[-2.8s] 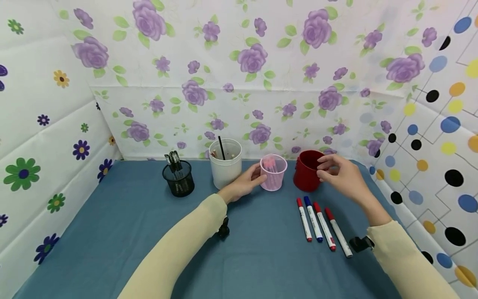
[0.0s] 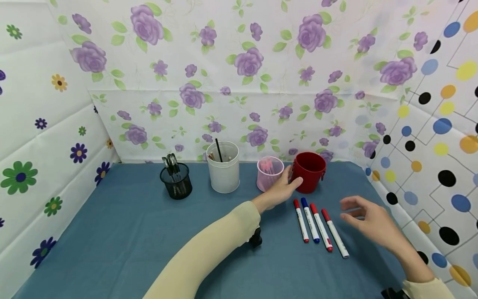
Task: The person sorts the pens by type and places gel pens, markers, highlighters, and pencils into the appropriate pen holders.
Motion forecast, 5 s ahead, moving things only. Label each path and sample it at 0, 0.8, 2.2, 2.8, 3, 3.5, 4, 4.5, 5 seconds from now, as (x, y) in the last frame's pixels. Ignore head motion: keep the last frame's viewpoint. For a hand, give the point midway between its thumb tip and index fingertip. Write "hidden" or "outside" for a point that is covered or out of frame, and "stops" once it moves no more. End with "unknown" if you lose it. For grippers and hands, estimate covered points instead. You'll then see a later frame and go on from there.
slim white marker with red cap: (301, 221) (301, 221) (301, 221) (299, 221) (301, 222) (321, 202) (338, 170) (335, 146) (324, 142)
right hand: (334, 208) (334, 211) (298, 217) (293, 219) (295, 219) (316, 203) (331, 172) (328, 150) (317, 145)

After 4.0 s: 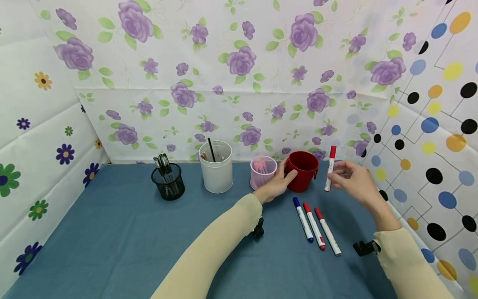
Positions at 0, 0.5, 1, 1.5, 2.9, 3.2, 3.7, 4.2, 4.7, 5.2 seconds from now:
slim white marker with red cap: (330, 169) (328, 145) (316, 141) (311, 146) (302, 165) stops
right hand: (323, 171) (320, 149) (310, 144) (306, 149) (314, 160) (312, 171) (304, 194) (298, 209) (294, 214) (290, 214)

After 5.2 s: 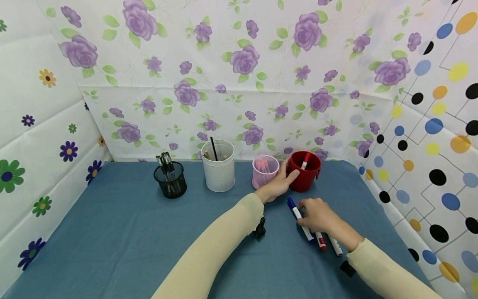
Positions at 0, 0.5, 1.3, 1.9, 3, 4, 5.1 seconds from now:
white marker with blue cap: (300, 220) (309, 206) (334, 168) (335, 138) (307, 155) (304, 163) (304, 163)
right hand: (292, 213) (302, 204) (328, 168) (329, 136) (306, 149) (317, 155) (311, 202)

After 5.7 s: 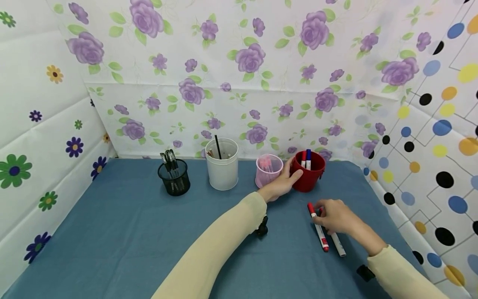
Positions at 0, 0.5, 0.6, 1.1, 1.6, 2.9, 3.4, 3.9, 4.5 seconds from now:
white marker with red cap and red end: (318, 227) (315, 227) (314, 227) (317, 216) (329, 193) (331, 140) (319, 145) (315, 151) (307, 163)
right hand: (308, 213) (302, 213) (302, 213) (306, 205) (321, 182) (326, 135) (316, 139) (312, 146) (321, 147)

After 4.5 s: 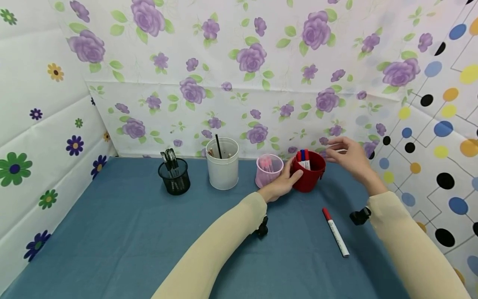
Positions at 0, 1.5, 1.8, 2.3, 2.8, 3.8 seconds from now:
white marker with red cap and white end: (335, 232) (335, 232) (335, 232) (332, 232) (333, 223) (336, 165)
right hand: (321, 147) (327, 201) (325, 215) (323, 220) (324, 212) (333, 157)

